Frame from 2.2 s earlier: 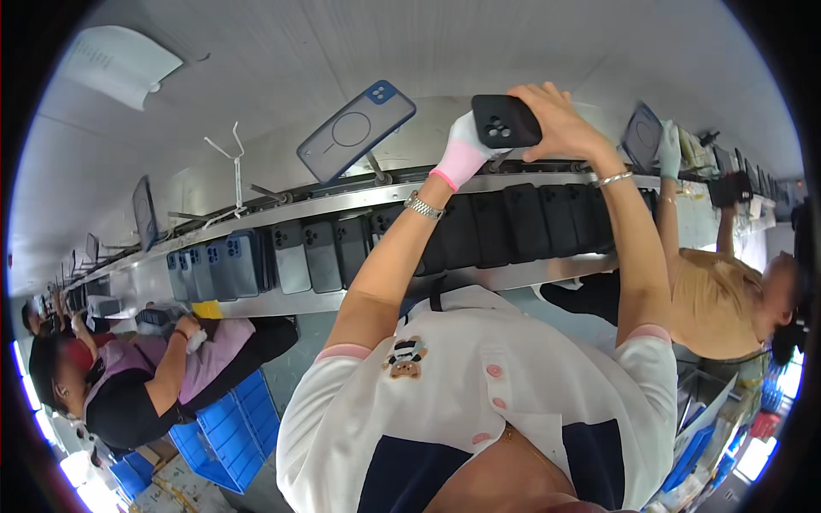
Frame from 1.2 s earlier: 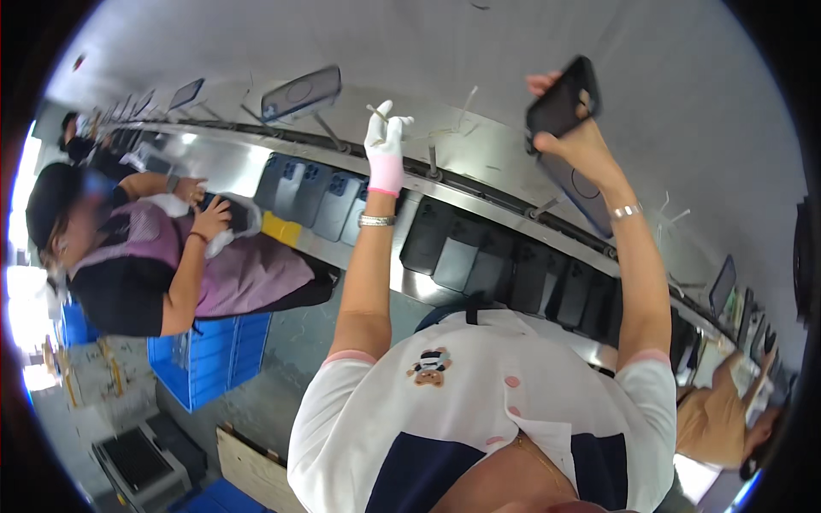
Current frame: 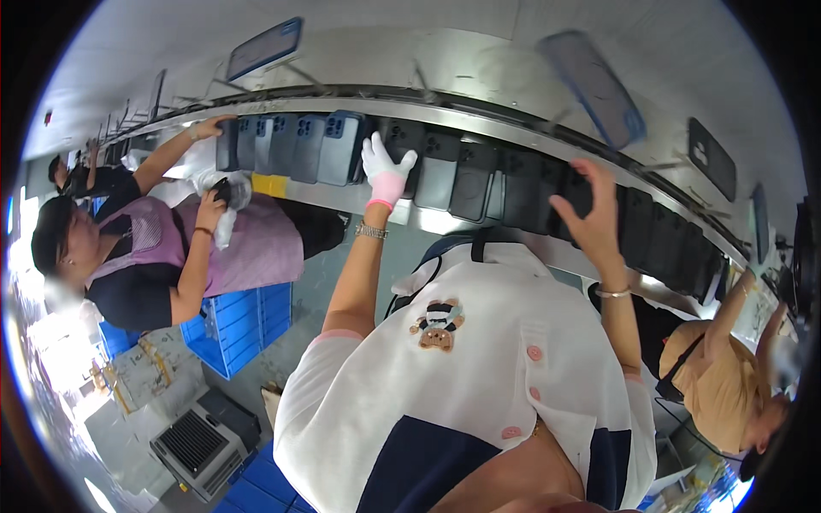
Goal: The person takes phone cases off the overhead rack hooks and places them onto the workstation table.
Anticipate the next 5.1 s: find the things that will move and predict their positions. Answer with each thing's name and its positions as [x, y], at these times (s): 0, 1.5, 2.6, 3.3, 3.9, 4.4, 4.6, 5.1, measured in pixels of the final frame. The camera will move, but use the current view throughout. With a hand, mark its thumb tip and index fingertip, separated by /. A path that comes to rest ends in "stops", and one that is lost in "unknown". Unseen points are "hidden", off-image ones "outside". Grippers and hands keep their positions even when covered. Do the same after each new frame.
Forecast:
black phone cases: [577, 199] [678, 117] [755, 180] [522, 0] [647, 116] [749, 198] [749, 198] hidden
black phone cases: hidden [529, 196] [529, 196] [529, 196] [529, 196] [517, 184] [515, 182] [520, 44]
left hand: [413, 155]/[377, 133] [517, 52]/[523, 43] [527, 146]/[525, 127] [409, 47]/[408, 31] [616, 127]/[608, 93] [451, 137]/[449, 127] [408, 144]/[404, 132] [329, 60]/[316, 49]
right hand: [557, 200]/[577, 163] [639, 142]/[666, 84] [731, 183]/[749, 146] [520, 48]/outside [622, 151]/[620, 86] [513, 217]/[531, 172] [521, 209]/[531, 164] [489, 97]/[490, 16]

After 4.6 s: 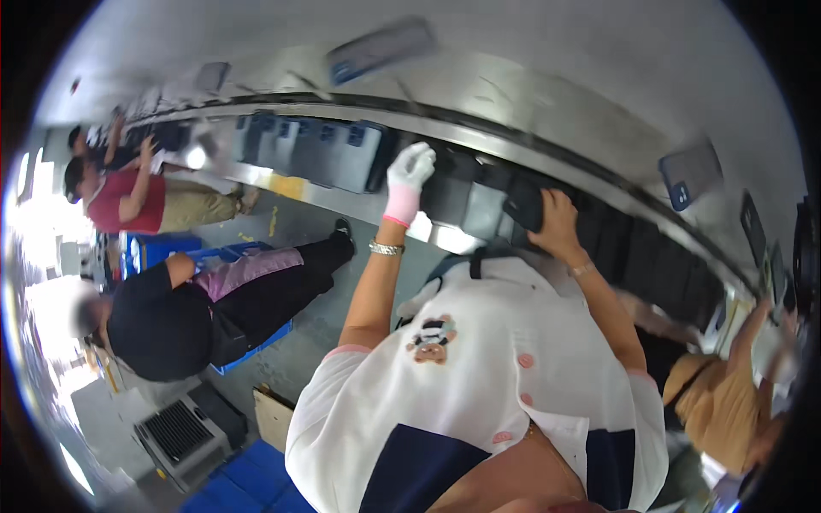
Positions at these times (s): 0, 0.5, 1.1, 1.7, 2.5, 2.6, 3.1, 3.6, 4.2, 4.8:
black phone cases: [527, 205] [539, 68] [596, 77] [646, 186] [446, 8] [445, 1] [515, 73] [663, 144] [663, 144] hidden
stack of black phone cases: hidden [417, 171] [417, 171] [417, 171] [417, 171] [417, 171] [417, 171] [417, 171] [414, 177] [536, 197]
left hand: [428, 158]/[425, 146] [362, 69]/[350, 57] [539, 107]/[530, 89] [554, 174]/[560, 159] [331, 66]/[323, 60] [351, 58]/[349, 47] [500, 92]/[494, 80] [486, 159]/[465, 129] [426, 177]/[404, 159] [535, 233]/[533, 233]
right hand: [531, 232]/[544, 189] [507, 116]/[514, 41] [587, 119]/[601, 55] [650, 224]/[672, 166] [423, 49]/outside [422, 38]/outside [523, 124]/[519, 49] [654, 162]/[694, 122] [577, 220]/[604, 191] [539, 233]/[565, 191]

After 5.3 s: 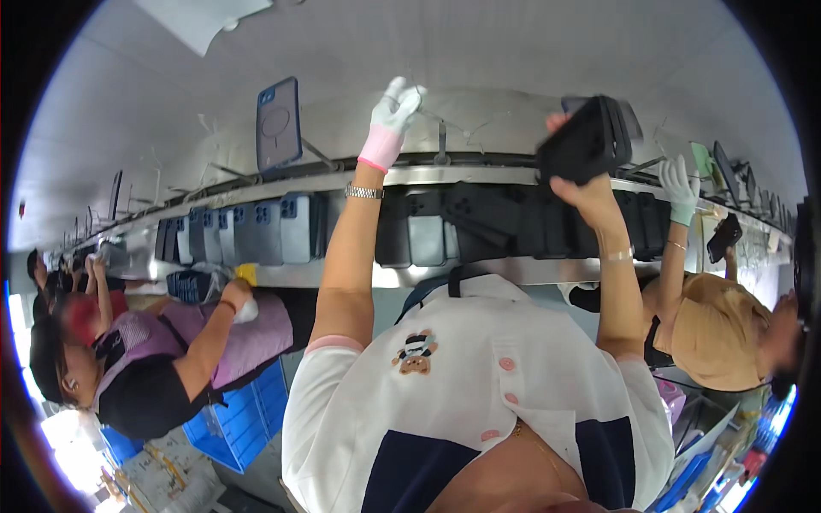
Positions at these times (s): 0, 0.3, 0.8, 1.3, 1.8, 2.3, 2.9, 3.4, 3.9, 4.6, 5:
stack of black phone cases: [580, 144] [631, 128] [638, 127] [642, 113] [615, 101] [641, 137] [644, 96] [382, 42] [508, 79] [690, 162] [690, 162]
left hand: [415, 96]/[404, 81] [500, 114]/[497, 105] [619, 152]/[611, 134] [388, 146]/[314, 154] [465, 122]/[458, 108] [614, 152]/[604, 128] [385, 175]/[359, 164] [324, 127]/[314, 114] [489, 130]/[477, 112] [376, 177]/[350, 164] [397, 139]/[338, 129]
right hand: [551, 179]/[562, 120] [597, 159]/[602, 103] [643, 160]/[634, 113] [635, 162]/[612, 90] [576, 143]/[564, 78] [624, 166]/[620, 115] [617, 116]/[623, 65] [436, 81]/[435, 27] [507, 147]/[497, 75] [482, 229]/[491, 187] [491, 236]/[493, 183]

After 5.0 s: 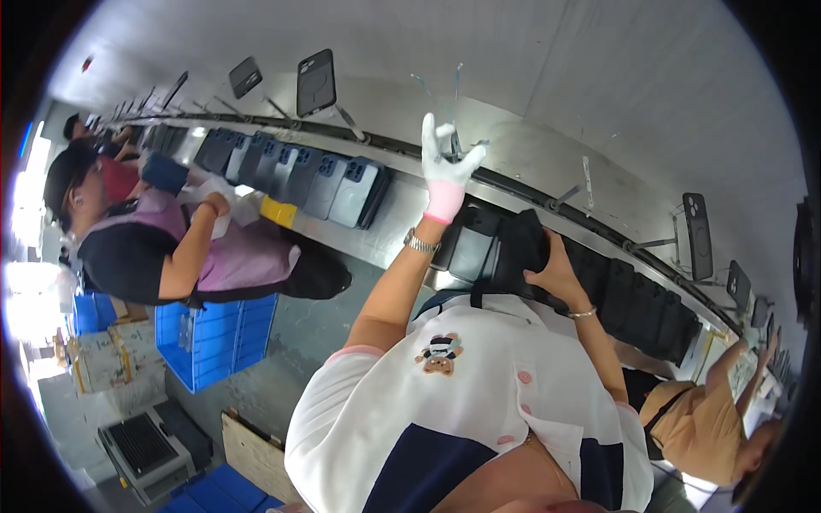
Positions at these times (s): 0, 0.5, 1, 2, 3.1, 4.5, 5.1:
stack of black phone cases: [523, 246] [686, 193] [677, 221] [660, 175] [597, 153] [505, 78] [555, 134]
left hand: [486, 152]/[433, 119] [556, 140]/[560, 129] [661, 235]/[662, 208] [399, 176]/[373, 160] [555, 170]/[549, 154] [357, 104]/[354, 104] [524, 163]/[510, 145]
right hand: [529, 274]/[550, 226] [659, 213]/[685, 165] [675, 253]/[688, 204] [658, 222]/[655, 135] [589, 201]/[605, 131] [480, 114]/[494, 49] [541, 179]/[559, 109]

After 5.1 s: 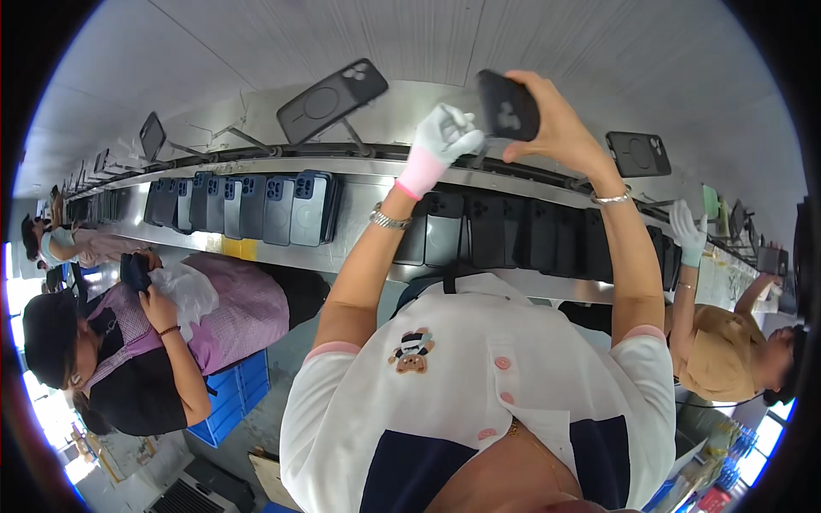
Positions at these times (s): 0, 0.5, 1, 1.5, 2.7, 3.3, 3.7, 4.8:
stack of black phone cases: [508, 105] [627, 160] [627, 160] hidden hidden hidden hidden hidden
stack of black phone cases: hidden [641, 250] [589, 230] [602, 226] [633, 161] [694, 160] [529, 98] [641, 147]
left hand: [478, 140]/[460, 124] [520, 190]/[513, 163] [491, 217]/[491, 201] [401, 185]/[368, 163] [619, 179]/[613, 154] [472, 191]/[462, 171] [331, 114]/[289, 125] [599, 180]/[592, 150]
right hand: [503, 155]/[507, 77] [630, 200]/[662, 176] [571, 245]/[604, 227] [587, 247]/[618, 224] [641, 186]/[635, 134] [689, 180]/[680, 137] [515, 139]/[495, 56] [634, 175]/[643, 128]

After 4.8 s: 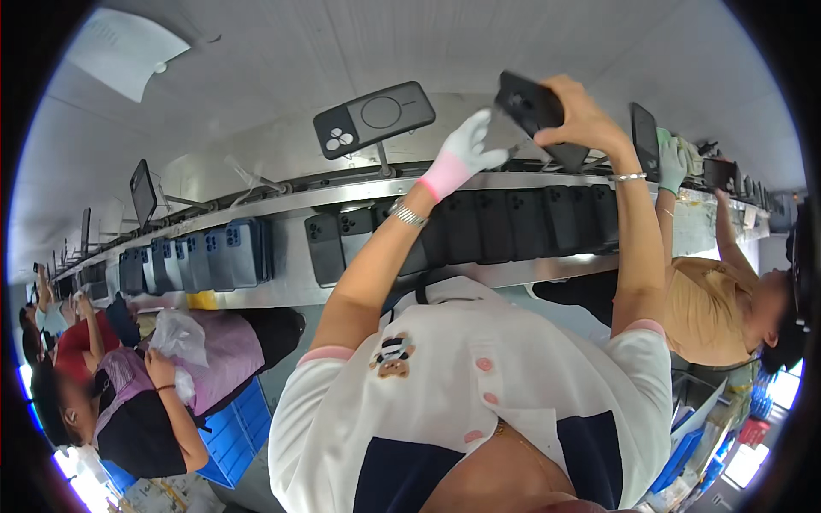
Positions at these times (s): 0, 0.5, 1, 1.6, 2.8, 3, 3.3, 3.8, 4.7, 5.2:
stack of black phone cases: [532, 105] [425, 45] [258, 86] [363, 132] hidden hidden hidden hidden hidden hidden
stack of black phone cases: hidden hidden hidden hidden [341, 237] [337, 247] [398, 225] [536, 125] [595, 182] [433, 149]
left hand: [504, 155]/[492, 125] [254, 199]/[228, 199] [216, 163]/[214, 153] [374, 147]/[361, 123] [337, 246]/[326, 243] [335, 260]/[324, 261] [281, 190]/[277, 174] [394, 131]/[393, 119] [498, 204]/[502, 187] [253, 196]/[217, 209]
right hand: [537, 138]/[542, 84] [407, 83]/[416, 33] [249, 129]/[248, 72] [385, 168]/[360, 105] [329, 266]/[356, 219] [330, 274]/[345, 225] [371, 262]/[378, 206] [497, 158]/[510, 100] [587, 214]/[611, 155] [423, 229]/[408, 113]

